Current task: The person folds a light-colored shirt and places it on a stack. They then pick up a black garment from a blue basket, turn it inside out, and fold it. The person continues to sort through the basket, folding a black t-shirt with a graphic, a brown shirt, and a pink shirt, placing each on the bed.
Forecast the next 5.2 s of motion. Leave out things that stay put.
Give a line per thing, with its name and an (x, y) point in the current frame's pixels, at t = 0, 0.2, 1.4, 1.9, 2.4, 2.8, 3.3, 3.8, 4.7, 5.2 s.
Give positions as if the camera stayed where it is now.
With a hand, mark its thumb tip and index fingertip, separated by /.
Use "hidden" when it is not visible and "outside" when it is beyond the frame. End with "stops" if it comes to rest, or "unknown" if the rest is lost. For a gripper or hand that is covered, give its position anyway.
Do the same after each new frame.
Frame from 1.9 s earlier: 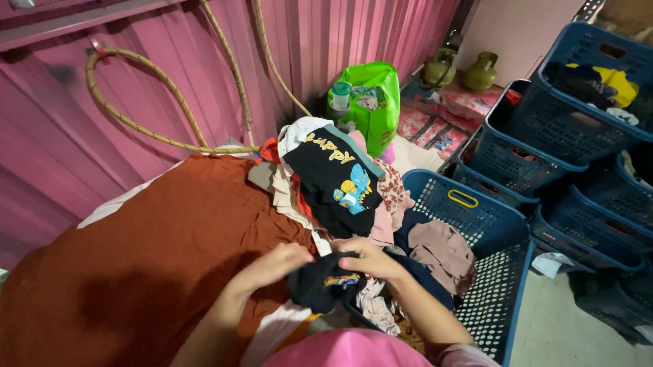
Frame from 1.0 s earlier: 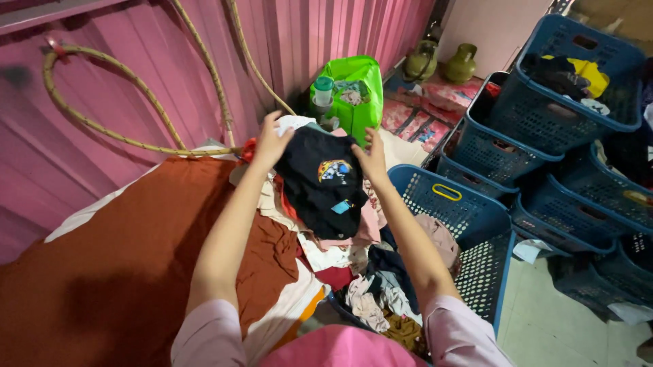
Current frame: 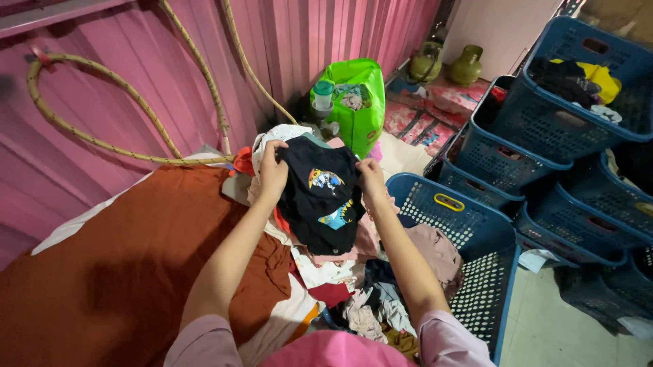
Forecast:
black underwear with astronaut print: (318, 181) (319, 167) (327, 208) stops
mustard brown garment: (402, 342) (402, 342) (402, 342) (402, 342) (399, 337) (397, 333) (447, 282) (482, 295) (430, 297) outside
left hand: (282, 161)/(285, 145) (276, 154)/(284, 137) (347, 252)/(348, 230) (351, 323)/(360, 309) (355, 321)/(360, 313) (377, 317)/(381, 311) (391, 302)/(395, 287) (347, 280)/(346, 273) (278, 204)/(272, 197) (447, 260)/(416, 251)
right hand: (358, 163)/(361, 164) (364, 145)/(366, 142) (448, 348)/(443, 349) (430, 329)/(426, 330) (402, 258)/(399, 262) (390, 291)/(389, 297) (484, 248)/(467, 237) (575, 232)/(566, 229) (535, 207)/(526, 214) (414, 284)/(413, 258)

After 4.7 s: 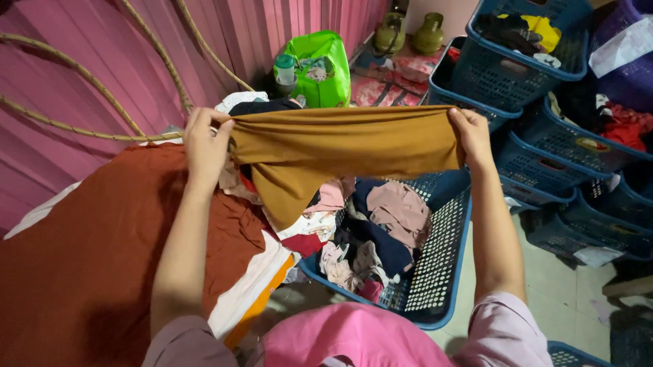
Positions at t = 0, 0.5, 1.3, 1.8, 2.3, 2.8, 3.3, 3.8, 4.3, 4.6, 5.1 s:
mustard brown garment: (337, 148) (325, 210) (412, 193) (395, 200) stops
off-white underwear: (337, 265) (337, 265) (337, 265) (337, 278) (320, 256) (319, 262) (330, 287) (322, 289) (226, 279) (237, 276) (239, 280)
navy blue garment: (383, 245) (383, 245) (383, 245) (383, 245) (388, 252) (404, 209) (386, 237) stops
light pink underwear: hidden hidden hidden hidden hidden (341, 277) (341, 277) (341, 277) (321, 280) (321, 285) (348, 292)
black patterned garment with white band: hidden hidden (351, 225) (351, 225) (351, 225) (351, 225) (351, 225) (351, 225) (351, 225) (351, 225) (332, 257)
left hand: (231, 123)/(224, 116) (370, 146)/(346, 145) (339, 245)/(339, 242) (343, 263)/(344, 239) (316, 223)/(317, 218) (318, 235)/(318, 224) (320, 302)/(322, 299) (320, 280)/(322, 280) (193, 251)/(199, 243) (198, 238)/(205, 229) (193, 241)/(200, 235)
right hand: (452, 110)/(446, 118) (351, 176)/(351, 158) (420, 213)/(420, 218) (352, 254)/(352, 247) (378, 254)/(382, 249) (437, 195)/(434, 187) (356, 276)/(360, 268) (339, 270)/(337, 275) (311, 299)/(325, 266) (319, 295)/(331, 272) (346, 304)/(344, 277)

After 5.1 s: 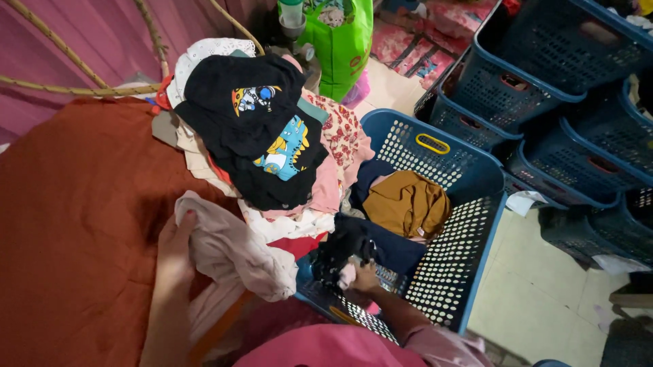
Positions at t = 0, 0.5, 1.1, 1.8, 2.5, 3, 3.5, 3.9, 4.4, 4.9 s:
off-white underwear: (237, 250) (227, 252) (275, 236) (308, 238) (288, 215) (349, 228) (353, 260) hidden hidden hidden
light pink underwear: (347, 275) (329, 266) (412, 227) (467, 191) (344, 203) (276, 204) (326, 219) (342, 230) (343, 231) (245, 211)
light grey underwear: hidden hidden hidden (441, 183) (398, 187) (328, 179) (382, 214) (386, 221) (385, 215) (295, 185)
small magenta cloth: (373, 307) (373, 307) (373, 307) (373, 307) (373, 307) (373, 307) (364, 269) (379, 193) hidden hidden
black patterned garment with white band: (339, 250) (331, 240) (388, 197) (372, 197) stops
left hand: (190, 214)/(198, 207) (188, 213)/(197, 204) (288, 201)/(291, 172) (336, 201)/(349, 182) (357, 209)/(358, 190) (333, 217)/(335, 206) (339, 228)/(345, 225) (363, 241)/(367, 240) (352, 218)/(364, 218) (268, 206)/(289, 208)
right hand: (343, 285)/(345, 258) (328, 259)/(338, 248) (413, 218)/(415, 218) (464, 187)/(464, 185) (372, 204)/(355, 175) (422, 196)/(413, 192) (367, 267)/(363, 260) (403, 242)/(385, 209) (370, 233)/(375, 209) (285, 227)/(297, 183)

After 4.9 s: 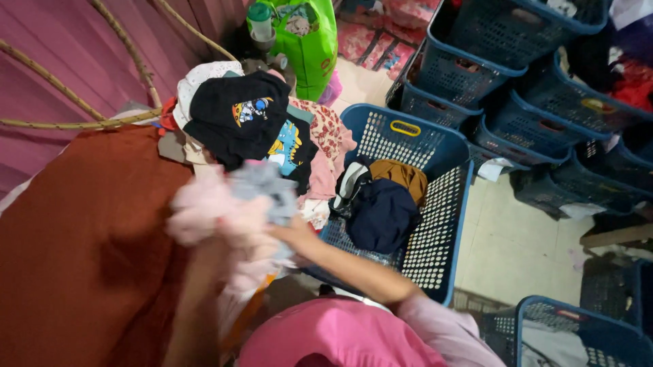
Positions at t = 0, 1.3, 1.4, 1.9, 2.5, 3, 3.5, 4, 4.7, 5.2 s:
off-white underwear: hidden (181, 260) (177, 260) (174, 273) stops
light pink underwear: (225, 222) (114, 263) (110, 264) (123, 264) (108, 303) (61, 322) (78, 303) (96, 306) (59, 330) (67, 344)
light grey underwear: (265, 189) (134, 219) (132, 220) (163, 215) stops
black patterned garment with white band: (350, 189) (357, 163) (360, 158) (300, 71) (74, 233) (98, 213) stops
left hand: (246, 215)/(267, 214) (103, 256)/(100, 254) (100, 255)/(89, 252) (77, 283)/(79, 269) (48, 345)/(45, 318) outside/(9, 344) (52, 334)/(38, 332) (68, 324)/(67, 312) (14, 358)/(22, 350) (15, 363)/(28, 354)
right hand: (265, 231)/(269, 189) (368, 125)/(369, 116) (374, 112)/(375, 102) outside (70, 262)/(62, 257) (78, 262)/(82, 269) (83, 256)/(80, 264) (90, 253)/(86, 262) (97, 337)/(85, 339) (66, 338)/(15, 324)

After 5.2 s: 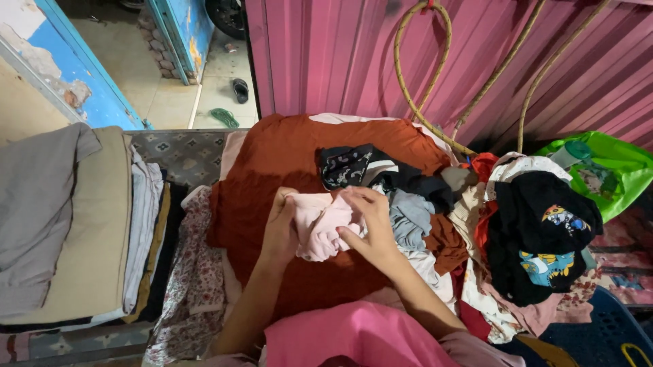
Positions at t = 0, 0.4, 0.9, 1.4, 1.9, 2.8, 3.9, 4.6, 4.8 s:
light pink underwear: (324, 224) (342, 220) (349, 223) (355, 226) (375, 244) (454, 237) (573, 255) (542, 274) (552, 259)
left hand: (290, 199)/(297, 202) (338, 242)/(337, 240) (349, 225)/(339, 207) (345, 213)/(348, 207) (376, 215)/(377, 211) (457, 224)/(455, 212) (562, 249)/(567, 244) (562, 253)/(563, 246) (560, 256)/(562, 242)
right hand: (340, 226)/(348, 196) (352, 217)/(356, 209) (349, 228)/(357, 225) (366, 230)/(376, 230) (386, 232)/(388, 211) (480, 217)/(492, 217) (613, 242)/(625, 246) (586, 271)/(592, 264) (574, 262)/(586, 259)

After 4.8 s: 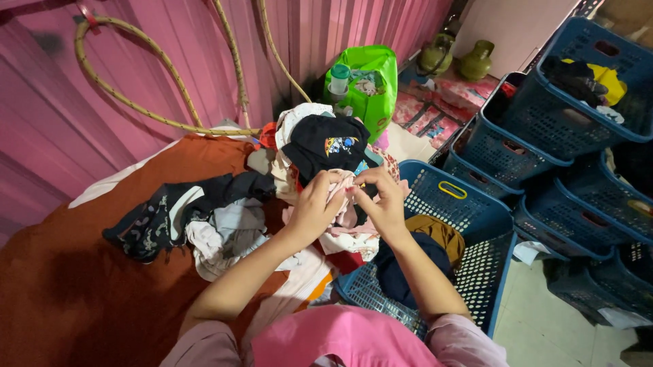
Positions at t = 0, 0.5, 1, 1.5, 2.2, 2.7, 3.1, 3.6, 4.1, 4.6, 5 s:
light pink underwear: (340, 199) (322, 221) (221, 233) (199, 259) (197, 266) (201, 265) (160, 215) (136, 195) (150, 186) (242, 192) (221, 163)
left hand: (343, 193)/(337, 180) (325, 199)/(319, 190) (174, 216)/(178, 212) (169, 254)/(147, 257) (171, 268)/(157, 273) (163, 260)/(155, 266) (113, 195)/(129, 187) (52, 205)/(61, 202) (73, 183)/(66, 167) (181, 153)/(175, 130) (144, 214)/(156, 204)
right hand: (354, 190)/(358, 182) (353, 179)/(353, 179) (293, 153)/(295, 155) (226, 100)/(229, 99) (234, 127)/(234, 121) (225, 123)/(230, 121) (132, 122)/(126, 127) (154, 124)/(157, 131) (175, 137)/(177, 144) (179, 130)/(175, 138) (240, 49)/(247, 55)

